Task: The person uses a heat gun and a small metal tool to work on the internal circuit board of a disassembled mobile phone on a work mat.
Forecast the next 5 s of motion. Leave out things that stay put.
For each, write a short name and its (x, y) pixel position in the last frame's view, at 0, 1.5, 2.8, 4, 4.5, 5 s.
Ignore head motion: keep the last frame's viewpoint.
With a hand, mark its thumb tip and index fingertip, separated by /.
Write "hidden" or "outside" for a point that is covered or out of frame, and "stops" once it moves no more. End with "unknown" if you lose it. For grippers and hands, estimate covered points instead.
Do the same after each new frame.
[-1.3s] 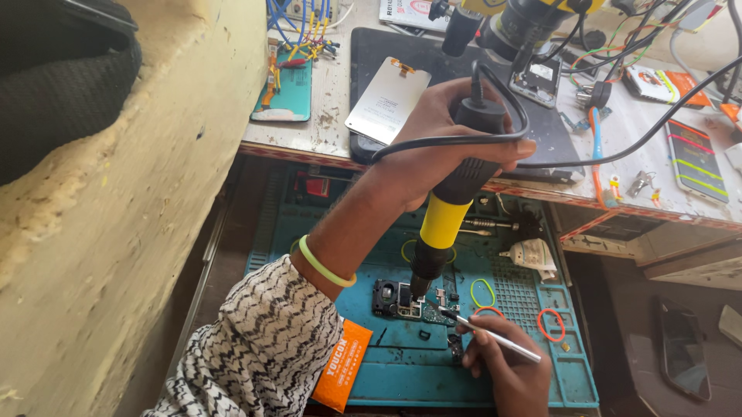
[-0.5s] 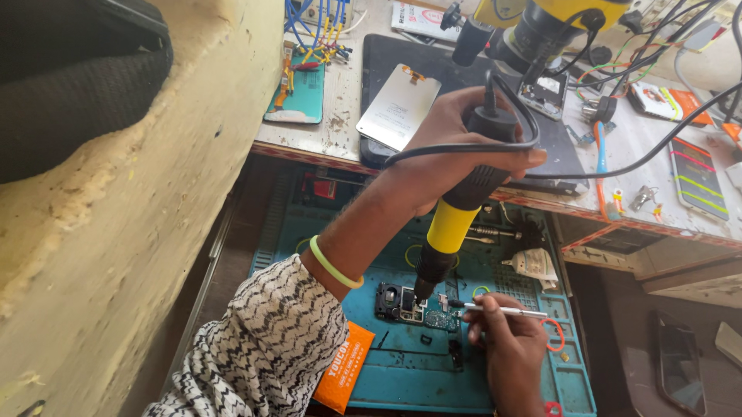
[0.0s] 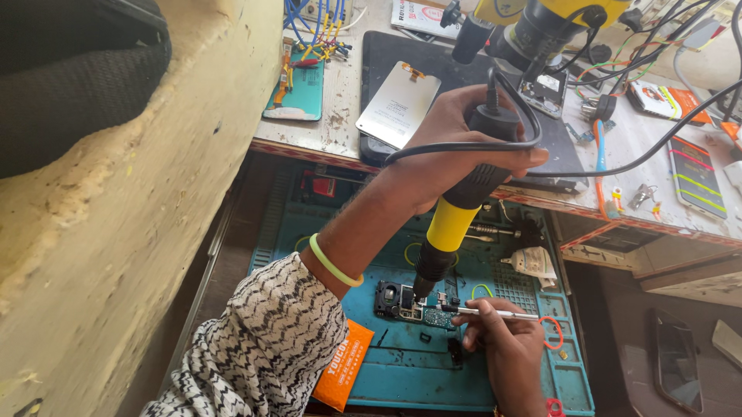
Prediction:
left hand: (540, 160)/(519, 129) (543, 160)/(523, 127) (537, 153)/(515, 122) (536, 135)/(510, 110) (533, 139)/(514, 112) (534, 144)/(515, 117)
right hand: (485, 304)/(469, 304) (485, 300)/(468, 302) (493, 296)/(476, 300) (497, 295)/(479, 299) (490, 313)/(477, 307) (479, 320)/(467, 311)

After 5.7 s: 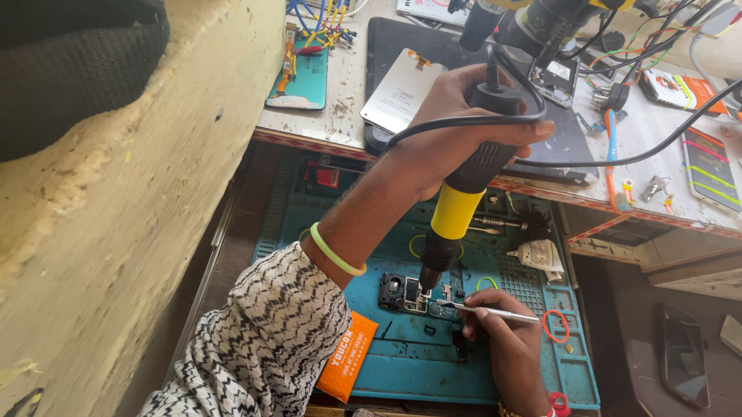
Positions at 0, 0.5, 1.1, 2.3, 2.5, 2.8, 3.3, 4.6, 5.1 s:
yellow and black heat gun: (457, 203) (457, 203) (454, 200) (466, 204) (470, 199) (468, 202) stops
slim silver metal tool: (492, 312) (492, 309) (491, 304) (527, 305) (527, 303) (523, 308) (520, 308) (513, 335) (513, 331)
right hand: (482, 311)/(470, 305) (483, 305)/(472, 301) (483, 300)/(472, 297) (532, 291)/(517, 295) (531, 292)/(516, 296) (525, 293)/(512, 297) (518, 292)/(506, 296) (506, 322)/(496, 317) (504, 320)/(496, 314)

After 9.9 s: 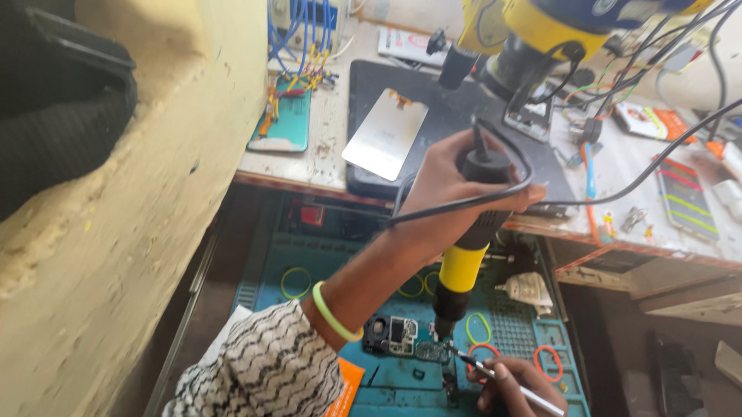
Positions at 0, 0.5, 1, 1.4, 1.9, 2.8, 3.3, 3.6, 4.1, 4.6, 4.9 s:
slim silver metal tool: (510, 383) (495, 377) (497, 382) (475, 375) (470, 370) (496, 381) (507, 384) stops
right hand: (498, 367)/(491, 365) (504, 373)/(503, 372) (514, 371)/(504, 370) (505, 368)/(500, 369) (501, 366)/(497, 365) stops

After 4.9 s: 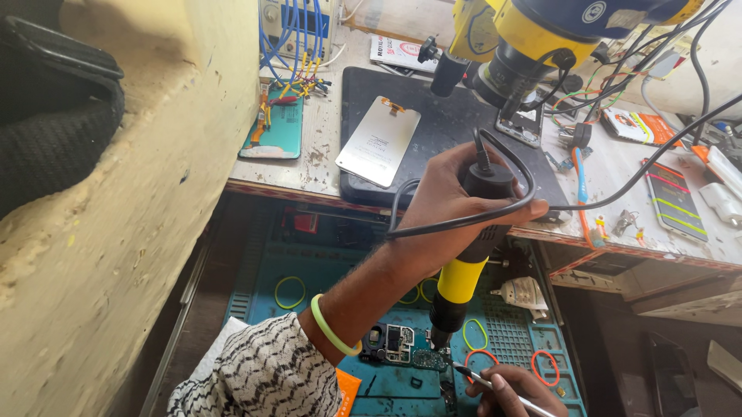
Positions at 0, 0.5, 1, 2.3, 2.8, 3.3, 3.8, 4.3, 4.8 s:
right hand: (496, 373)/(488, 376) (496, 374)/(489, 376) (494, 372)/(487, 376) (497, 373)/(487, 373) (494, 378)/(488, 375) (490, 379)/(483, 376) (488, 379)/(482, 374) (486, 381)/(480, 374) (483, 385)/(477, 379)

